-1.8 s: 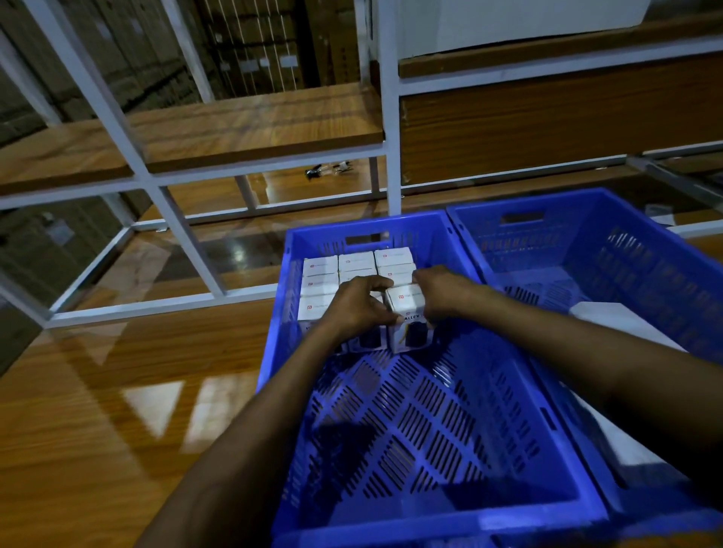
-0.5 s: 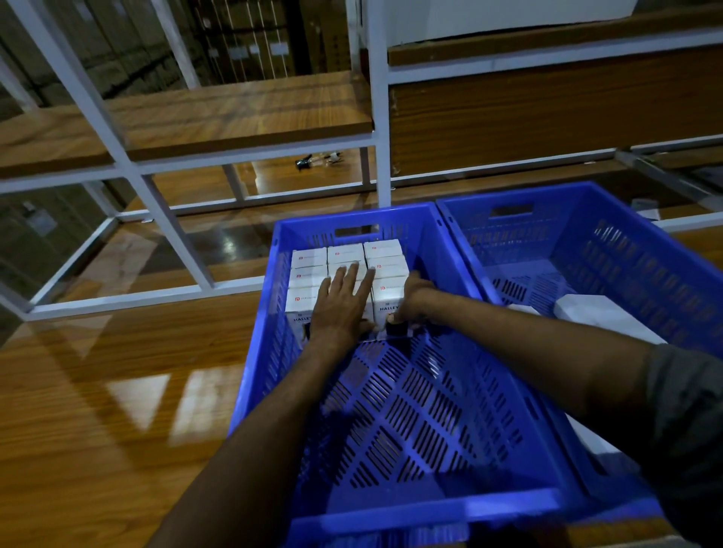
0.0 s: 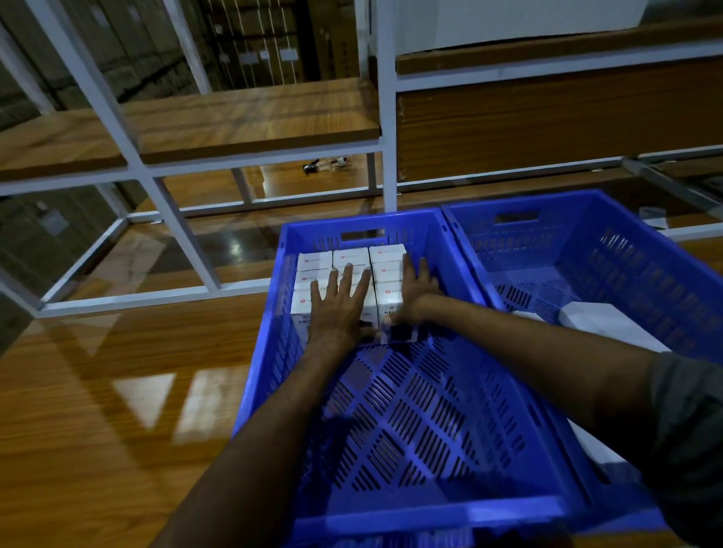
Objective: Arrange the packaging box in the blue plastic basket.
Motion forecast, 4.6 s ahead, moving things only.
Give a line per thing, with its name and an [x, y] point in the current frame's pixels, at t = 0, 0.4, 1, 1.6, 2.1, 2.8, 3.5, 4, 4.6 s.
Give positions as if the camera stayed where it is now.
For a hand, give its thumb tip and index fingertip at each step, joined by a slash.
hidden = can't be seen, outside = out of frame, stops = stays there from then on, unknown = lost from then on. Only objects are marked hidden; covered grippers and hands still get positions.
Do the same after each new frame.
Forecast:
plain white carton: [596, 445] [596, 445] [596, 445] [596, 445] [673, 421] outside [712, 257] [628, 231] [583, 246]
left hand: [378, 332]/[363, 267] [370, 333]/[356, 267] [384, 282]/[369, 240] [503, 276]/[501, 272] [598, 359]/[579, 351] [636, 254]/[589, 235] [593, 249]/[558, 235] [568, 251]/[516, 230] [508, 287]/[492, 261]
right hand: [386, 324]/[406, 254] [384, 323]/[390, 261] [426, 281]/[426, 248] [561, 283]/[551, 272] [617, 399]/[585, 357] [642, 247]/[632, 232] [615, 265]/[581, 227] [561, 229]/[545, 240] [523, 264]/[523, 267]

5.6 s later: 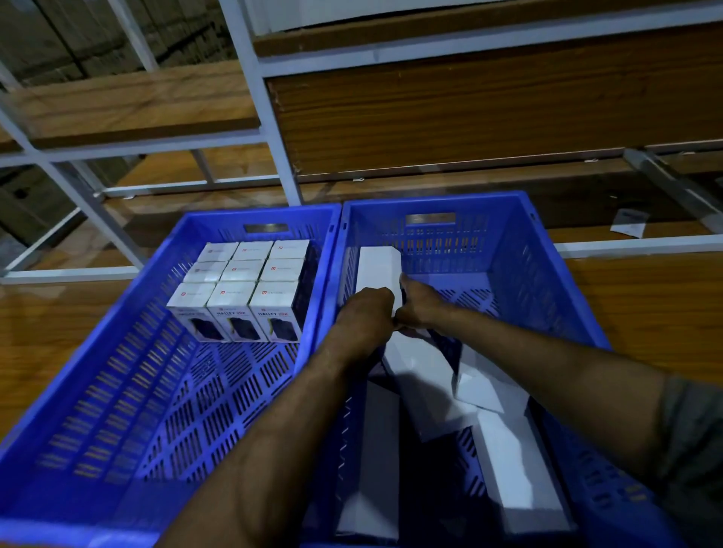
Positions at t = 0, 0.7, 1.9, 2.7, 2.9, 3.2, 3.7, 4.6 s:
plain white carton: [427, 384] [438, 413] [453, 396] [450, 316] [451, 301] [453, 271] [460, 272] [437, 295]
left hand: [386, 318]/[377, 311] [406, 388]/[377, 376] [435, 384]/[431, 359] [448, 294]/[447, 284] [427, 258]/[417, 259] [417, 254]/[379, 235] [430, 272]/[423, 262] [411, 307]/[408, 296]
right hand: [390, 325]/[391, 287] [420, 390]/[429, 365] [446, 339]/[429, 326] [449, 262]/[440, 242] [464, 254]/[460, 247] [470, 246]/[467, 253] [457, 265]/[457, 273] [441, 306]/[442, 299]

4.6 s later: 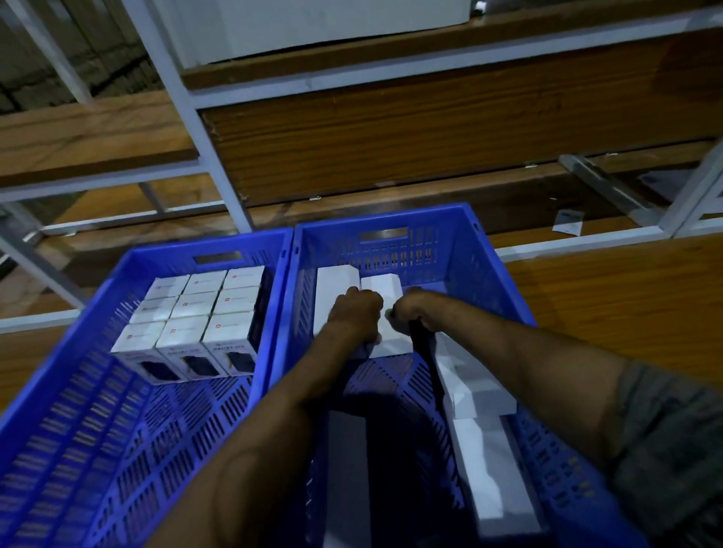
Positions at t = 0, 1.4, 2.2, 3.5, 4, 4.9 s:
plain white carton: [386, 314] [393, 377] stops
plain white carton: [472, 379] [454, 379] [404, 283] [386, 296] [383, 302] [383, 308]
left hand: [371, 324]/[368, 313] [446, 345]/[431, 355] [365, 292]/[342, 278] [380, 326]/[360, 311] [371, 329]/[360, 310] [426, 468]/[403, 450]
right hand: [400, 321]/[399, 313] [430, 325]/[446, 328] [425, 284]/[430, 273] [396, 302]/[399, 307] [393, 310]/[407, 313] [466, 435]/[473, 412]

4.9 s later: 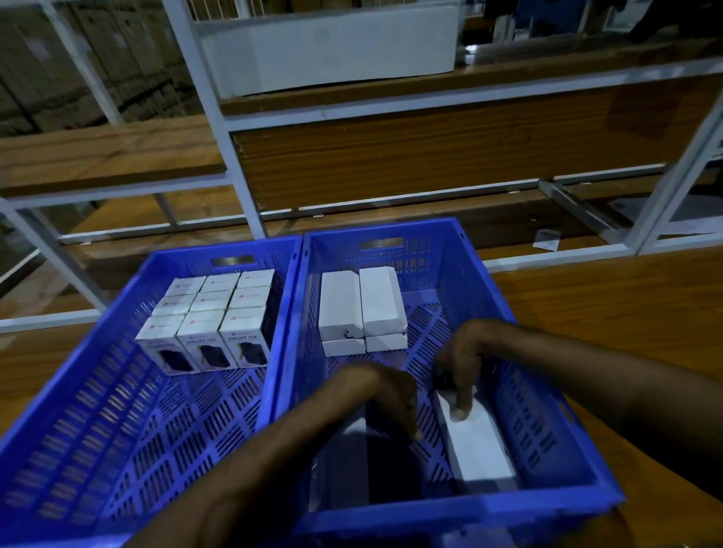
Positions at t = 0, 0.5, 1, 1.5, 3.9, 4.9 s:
plain white carton: [474, 441] [466, 431] [446, 347] [423, 297] [423, 302] [430, 324]
left hand: [419, 437]/[399, 426] [443, 439]/[418, 430] [439, 357]/[428, 346] [425, 331]/[406, 297] [403, 351]/[394, 286] [340, 365]/[345, 347]
right hand: [454, 411]/[460, 394] [451, 402]/[443, 385] [423, 287]/[420, 291] [424, 290]/[422, 294] [423, 324]/[429, 319] [359, 433]/[336, 381]

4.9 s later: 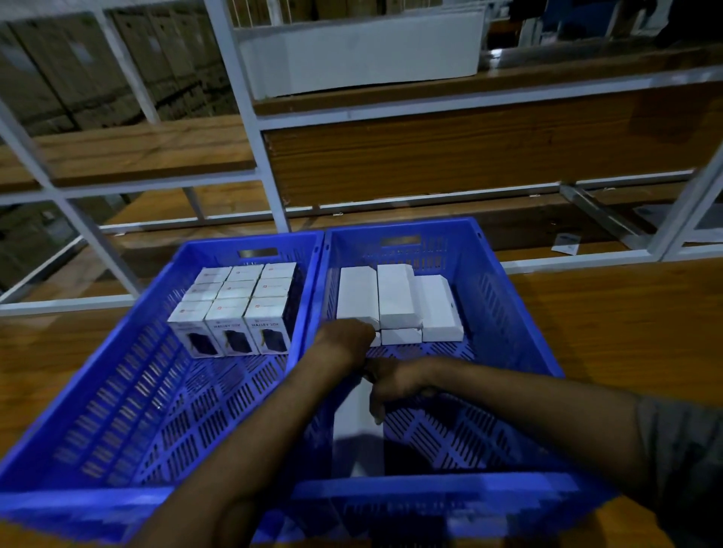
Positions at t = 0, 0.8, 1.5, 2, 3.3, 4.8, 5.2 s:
plain white carton: [358, 429] [401, 331] [398, 260] [405, 248] [431, 246] [433, 277] [435, 283]
left hand: [357, 354]/[361, 337] [390, 299]/[379, 322] [374, 248]/[354, 254] [393, 262]/[378, 249] [422, 256]/[414, 241] [435, 305]/[426, 280] [423, 320]/[417, 285]
right hand: [373, 418]/[352, 369] [433, 320]/[407, 292] [431, 255]/[409, 236] [422, 268]/[427, 242] [456, 252]/[451, 246] [441, 282]/[441, 279] [438, 300]/[440, 280]

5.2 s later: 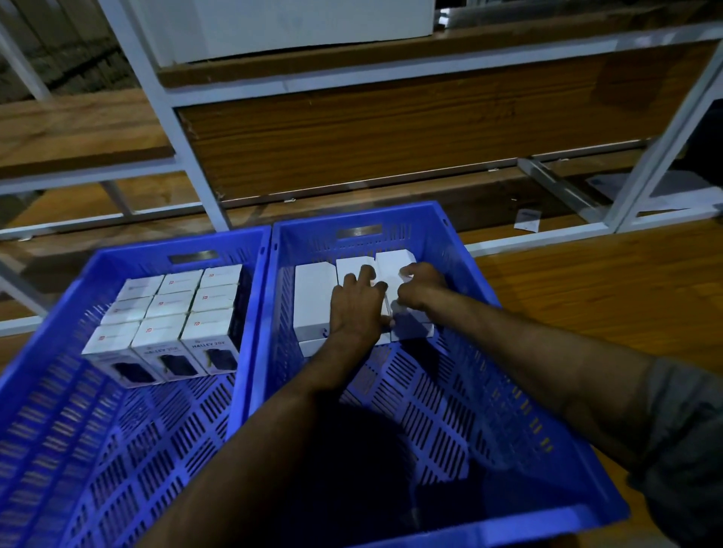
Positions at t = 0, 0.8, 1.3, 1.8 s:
left hand: [391, 321]/[381, 282] [369, 337]/[381, 279] [380, 327]/[374, 287] [382, 322]/[374, 291]
right hand: [405, 296]/[405, 274] [419, 317]/[394, 271] [421, 315]/[392, 271] [415, 315]/[392, 271]

